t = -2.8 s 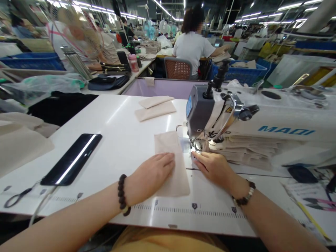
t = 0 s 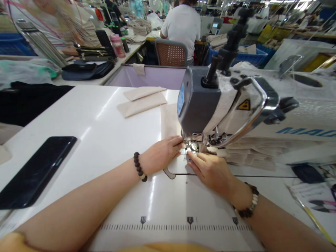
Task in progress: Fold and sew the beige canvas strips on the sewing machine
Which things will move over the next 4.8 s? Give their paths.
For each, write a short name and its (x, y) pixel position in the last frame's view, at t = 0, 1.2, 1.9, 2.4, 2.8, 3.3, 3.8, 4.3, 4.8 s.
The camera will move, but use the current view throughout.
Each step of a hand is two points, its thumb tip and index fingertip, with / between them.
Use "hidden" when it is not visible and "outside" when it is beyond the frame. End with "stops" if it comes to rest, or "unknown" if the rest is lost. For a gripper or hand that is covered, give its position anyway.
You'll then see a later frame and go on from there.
beige canvas strip: (173, 128) (155, 168) (157, 144) (156, 138) (158, 138) (139, 100) stops
left hand: (183, 152)/(185, 148) (186, 183)/(185, 184) (183, 158)/(186, 157) (180, 152)/(185, 148) (174, 148)/(176, 146) (167, 145)/(169, 146) (160, 178)/(165, 176) (162, 180)/(169, 176) (162, 179)/(169, 176)
right hand: (189, 161)/(188, 154) (193, 184)/(191, 181) (189, 163)/(186, 153) (189, 163)/(186, 155) (192, 165)/(185, 156) unknown

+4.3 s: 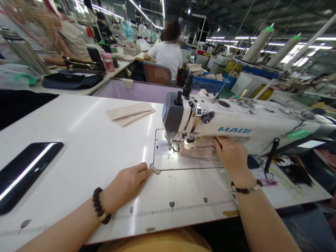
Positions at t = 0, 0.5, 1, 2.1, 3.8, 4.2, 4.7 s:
beige canvas strip: (202, 143) (203, 144) (219, 154) (150, 176) (151, 181) (146, 181) (145, 181)
left hand: (149, 174)/(155, 172) (150, 173)/(155, 172) (150, 173)/(156, 173) (114, 180)/(115, 190) (114, 180)/(121, 175) (116, 178)/(121, 173) (116, 179)/(121, 173)
right hand: (216, 139)/(215, 140) (217, 138)/(215, 142) (223, 174)/(220, 179) (182, 186)/(179, 169) (171, 183)/(172, 177) (170, 177)/(169, 173) (171, 175)/(169, 173)

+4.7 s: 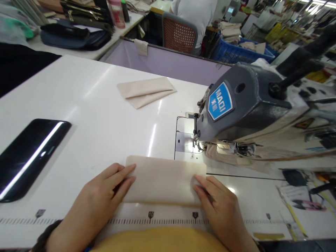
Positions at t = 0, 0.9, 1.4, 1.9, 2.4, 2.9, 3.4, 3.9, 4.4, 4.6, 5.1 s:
beige canvas strip: (164, 181) (164, 181) (165, 181) (165, 181) (165, 184) (167, 178) (164, 182) (180, 145) (186, 140) stops
left hand: (133, 178)/(136, 167) (134, 178)/(136, 167) (134, 178)/(136, 167) (135, 178)/(137, 168) (147, 181)/(157, 175) (165, 192)/(160, 161) (143, 193)/(151, 179) (184, 152)/(182, 150) (189, 156)/(189, 145) stops
right hand: (199, 185)/(193, 178) (199, 185)/(193, 178) (199, 185)/(194, 178) (199, 184)/(199, 178) (187, 187)/(178, 176) (170, 191)/(172, 169) (172, 189)/(175, 167) (202, 169)/(191, 164) (204, 164)/(194, 159) (203, 163)/(194, 157) (203, 162)/(194, 156)

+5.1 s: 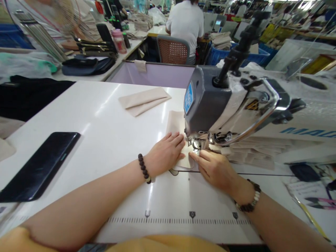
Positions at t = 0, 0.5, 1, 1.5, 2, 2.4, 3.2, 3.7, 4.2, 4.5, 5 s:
beige canvas strip: (180, 140) (179, 139) (178, 130) (177, 126) (157, 138) (158, 164) (159, 142) (159, 135) (169, 119) (171, 155) (177, 150)
left hand: (185, 154)/(185, 144) (185, 161)/(183, 161) (187, 156)/(186, 154) (187, 153)/(188, 145) (187, 164)/(184, 157) (189, 177)/(188, 178) (185, 157)/(190, 153) (183, 152)/(189, 148) (155, 133)/(166, 120) (148, 141)/(154, 127) (184, 166)/(184, 161)
right hand: (198, 160)/(190, 155) (198, 164)/(192, 164) (200, 159)/(190, 150) (199, 159)/(191, 152) (200, 161)/(192, 157) (203, 173)/(195, 175) (201, 162)/(190, 151) (201, 161)/(190, 151) (201, 161)/(190, 151) (201, 160)/(190, 152) (201, 163)/(192, 161)

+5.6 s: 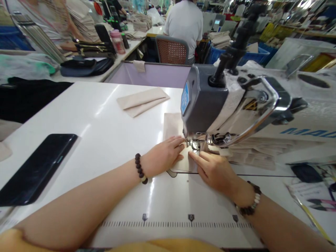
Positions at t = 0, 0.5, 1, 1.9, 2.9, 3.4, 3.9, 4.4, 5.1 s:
beige canvas strip: (176, 141) (177, 140) (177, 139) (175, 126) (158, 164) (159, 157) (158, 138) (157, 135) (166, 110)
left hand: (184, 155)/(186, 149) (183, 154)/(185, 149) (185, 165)/(184, 165) (184, 152)/(188, 145) (189, 178)/(185, 170) (185, 170)/(188, 168) (183, 157)/(188, 152) (182, 153)/(186, 147) (175, 151)/(176, 145)
right hand: (199, 163)/(189, 153) (199, 162)/(189, 152) (199, 167)/(190, 163) (199, 161)/(188, 149) (199, 169)/(190, 167) (201, 167)/(193, 167) (200, 163)/(189, 150) (200, 162)/(189, 152) (208, 169)/(203, 168)

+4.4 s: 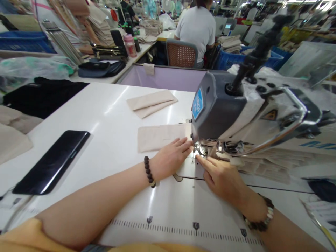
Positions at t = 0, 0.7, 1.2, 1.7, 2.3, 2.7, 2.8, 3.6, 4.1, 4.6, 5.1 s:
beige canvas strip: (165, 137) (174, 113) stops
beige canvas strip: hidden hidden (251, 152) (246, 151) (288, 171) (250, 233) (248, 235) (172, 213) (174, 191) (170, 186) (172, 187)
left hand: (188, 157)/(193, 152) (182, 155)/(183, 148) (172, 195)/(180, 193) (167, 198)/(177, 197) (170, 204)/(180, 202) (203, 207)/(223, 205) (209, 220)/(214, 221) (127, 196)/(136, 198) (130, 184)/(124, 195) (129, 187)/(141, 181) (132, 184)/(141, 183)
right hand: (207, 168)/(196, 156) (217, 177)/(211, 175) (288, 163)/(281, 153) (273, 151)/(265, 144) (313, 195)/(294, 185) outside outside outside/(206, 228) (209, 215)/(206, 191) (199, 202)/(194, 185) (199, 201)/(195, 186)

